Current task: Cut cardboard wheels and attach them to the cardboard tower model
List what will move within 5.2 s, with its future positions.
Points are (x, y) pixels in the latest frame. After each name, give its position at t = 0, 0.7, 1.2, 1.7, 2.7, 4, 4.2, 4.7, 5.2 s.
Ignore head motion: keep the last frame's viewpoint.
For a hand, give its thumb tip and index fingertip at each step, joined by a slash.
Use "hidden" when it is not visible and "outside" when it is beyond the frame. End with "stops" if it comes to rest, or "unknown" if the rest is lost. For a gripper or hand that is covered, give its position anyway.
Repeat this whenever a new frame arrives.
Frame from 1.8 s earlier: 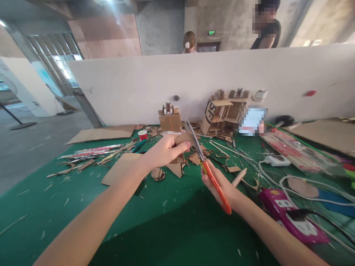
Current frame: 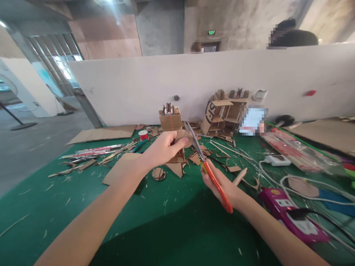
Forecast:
left hand: (189, 139)/(179, 148) (191, 136)/(187, 148) (191, 140)/(186, 150) (189, 138)/(178, 148) (190, 137)/(188, 140) (189, 136)/(188, 146) (189, 135)/(188, 146) (188, 136)/(186, 148) (188, 136)/(186, 148)

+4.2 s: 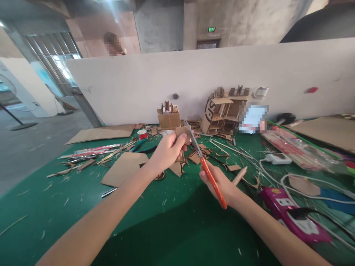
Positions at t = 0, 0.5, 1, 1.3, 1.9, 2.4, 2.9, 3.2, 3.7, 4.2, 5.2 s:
left hand: (187, 134)/(187, 145) (187, 135)/(185, 147) (187, 135)/(185, 147) (186, 136)/(181, 149) (188, 134)/(185, 146) (187, 137)/(183, 147) (188, 136)/(184, 146) (188, 137)/(183, 148) (190, 137)/(183, 148) (188, 140)/(178, 151) (191, 137)/(186, 148)
right hand: (197, 170)/(203, 176) (198, 173)/(202, 177) (203, 176)/(201, 177) (198, 176)/(200, 177) (195, 174)/(202, 177) (199, 177)/(201, 177) (198, 174)/(203, 177) (198, 175)/(202, 178) stops

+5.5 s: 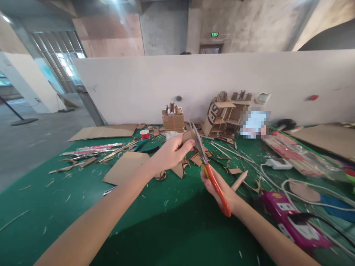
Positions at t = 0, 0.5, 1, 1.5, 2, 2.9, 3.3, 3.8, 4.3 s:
left hand: (196, 141)/(186, 150) (195, 142)/(184, 152) (193, 144)/(181, 153) (191, 145)/(184, 154) (193, 142)/(181, 151) (194, 142)/(195, 151) (194, 142)/(195, 151) (195, 143)/(193, 153) (193, 144)/(185, 153)
right hand: (204, 180)/(202, 179) (200, 178)/(204, 181) (202, 182)/(203, 182) (201, 183)/(200, 182) (198, 177)/(205, 181) (201, 180)/(201, 177) (199, 174)/(204, 180) (200, 174)/(206, 181) (198, 178)/(203, 179)

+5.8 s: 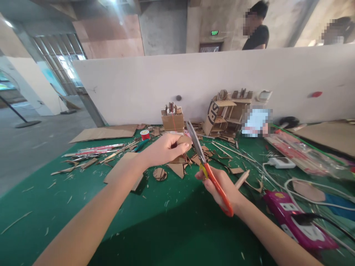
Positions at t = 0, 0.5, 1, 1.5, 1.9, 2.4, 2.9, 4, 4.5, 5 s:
small cardboard wheel piece: (185, 142) (183, 142) (184, 143) (184, 139) (187, 133) (188, 136) (189, 135) (190, 135) (188, 136) (191, 138)
left hand: (189, 145)/(177, 152) (188, 145)/(177, 152) (188, 145)/(181, 154) (187, 142)/(185, 145) (188, 133)/(187, 139) (193, 138)/(192, 142) (191, 136)/(191, 147) (195, 137)/(192, 149) (192, 136)/(191, 144) (195, 138)/(193, 146)
right hand: (202, 179)/(201, 180) (201, 183)/(197, 179) (199, 182)/(196, 177) (200, 183)/(196, 175) (200, 175)/(197, 170) (199, 174)/(196, 171) (199, 174)/(198, 174) (199, 171)/(200, 177) (197, 171)/(203, 179) (199, 171)/(203, 179)

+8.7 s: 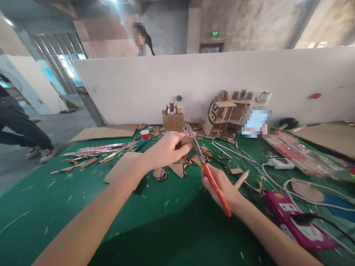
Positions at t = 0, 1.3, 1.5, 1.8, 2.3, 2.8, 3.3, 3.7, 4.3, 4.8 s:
orange-handled scissors: (205, 165) (207, 164) (206, 165) (207, 165) (207, 162) (217, 154) (223, 152) (207, 159) stops
small cardboard wheel piece: (187, 142) (191, 139) (189, 141) (190, 143) (189, 143) (197, 171) (193, 150) (189, 135) stops
left hand: (193, 145)/(190, 152) (195, 141)/(192, 150) (193, 143)/(189, 152) (194, 145)/(190, 153) (195, 148)/(188, 155) (197, 178)/(189, 177) (199, 151)/(195, 152) (194, 136)/(190, 138) (195, 137)/(189, 143) (196, 138)/(191, 144)
right hand: (199, 175)/(206, 181) (201, 174)/(206, 180) (201, 178)/(204, 179) (202, 178)/(205, 181) (201, 172)/(206, 177) (201, 165)/(203, 171) (206, 160)/(207, 166) (202, 172)/(200, 172) (202, 173)/(200, 173) (201, 171)/(207, 177)

